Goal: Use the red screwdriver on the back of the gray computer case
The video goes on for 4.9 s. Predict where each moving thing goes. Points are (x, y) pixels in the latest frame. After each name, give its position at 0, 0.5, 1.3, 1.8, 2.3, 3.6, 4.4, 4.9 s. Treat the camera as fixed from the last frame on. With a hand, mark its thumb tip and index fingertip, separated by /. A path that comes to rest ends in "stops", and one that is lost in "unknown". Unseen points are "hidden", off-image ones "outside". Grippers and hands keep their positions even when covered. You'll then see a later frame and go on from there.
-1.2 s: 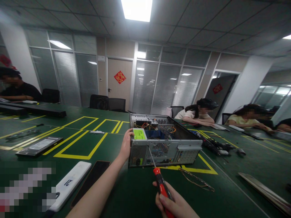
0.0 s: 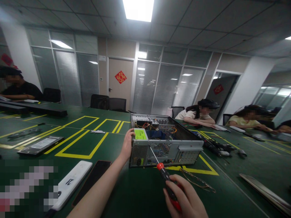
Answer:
red and black screwdriver: (164, 173) (168, 172) (168, 169) (169, 171) (169, 169) (167, 171) (170, 168) (168, 167)
right hand: (169, 191)/(164, 182) (170, 184)/(174, 180) (174, 186)/(171, 174) (175, 180)/(176, 171) (176, 177)/(175, 167) (175, 186)/(170, 173) (175, 173)/(175, 167) (175, 174)/(173, 171)

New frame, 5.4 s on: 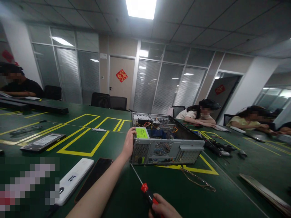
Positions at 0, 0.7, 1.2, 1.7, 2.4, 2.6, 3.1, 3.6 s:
red and black screwdriver: (146, 192) (146, 192) (146, 192) (134, 192) (135, 192) (133, 191) (138, 192) (133, 192)
right hand: (151, 201)/(148, 201) (148, 195)/(144, 200) (147, 195)/(144, 199) outside/(130, 207) (143, 212)/(130, 201) outside/(128, 202) (141, 204)/(129, 209) outside/(129, 210)

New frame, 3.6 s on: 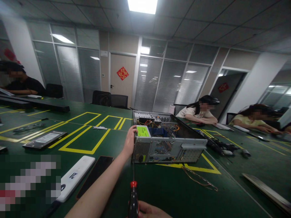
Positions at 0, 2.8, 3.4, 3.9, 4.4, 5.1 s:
red and black screwdriver: (134, 190) (141, 189) stops
right hand: (139, 217)/(130, 207) (141, 190)/(136, 204) stops

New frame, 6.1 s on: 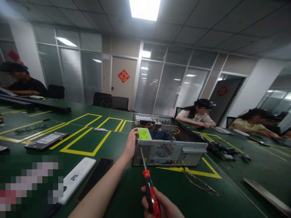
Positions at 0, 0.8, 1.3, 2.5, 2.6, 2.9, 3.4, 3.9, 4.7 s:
red and black screwdriver: (148, 180) (144, 177) (146, 177) (143, 175) (140, 175) (145, 172) (146, 176) (146, 173) (141, 175)
right hand: (153, 186)/(141, 191) (155, 206)/(141, 186) (147, 187)/(140, 190) (153, 194)/(137, 175) (152, 197)/(137, 174) (154, 183)/(140, 182) (154, 181)/(139, 183) (153, 184)/(137, 188) (150, 191)/(136, 181)

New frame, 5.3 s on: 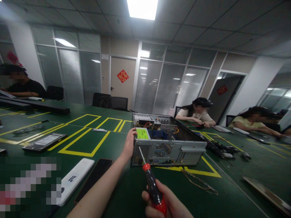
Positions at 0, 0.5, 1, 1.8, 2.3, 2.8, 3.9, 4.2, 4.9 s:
right hand: (150, 178)/(143, 195) (148, 182)/(150, 205) (147, 176)/(140, 187) (148, 176)/(146, 192) (147, 175)/(141, 185) (147, 173)/(138, 184) (148, 175)/(140, 185) (147, 175)/(144, 189) (148, 171)/(145, 184)

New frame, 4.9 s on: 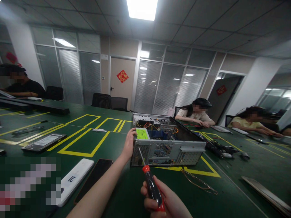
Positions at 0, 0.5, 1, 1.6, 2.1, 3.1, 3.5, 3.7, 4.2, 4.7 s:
red and black screwdriver: (148, 176) (150, 175) (151, 175) (148, 176) (150, 176) (157, 191) (156, 194) stops
right hand: (148, 172)/(145, 184) (150, 174)/(147, 188) (154, 173)/(148, 181) (152, 172)/(145, 181) (151, 173)/(146, 185) (157, 187)/(155, 197) (155, 189)/(154, 198) (155, 189)/(154, 198) (155, 189)/(154, 199) (155, 189)/(152, 200)

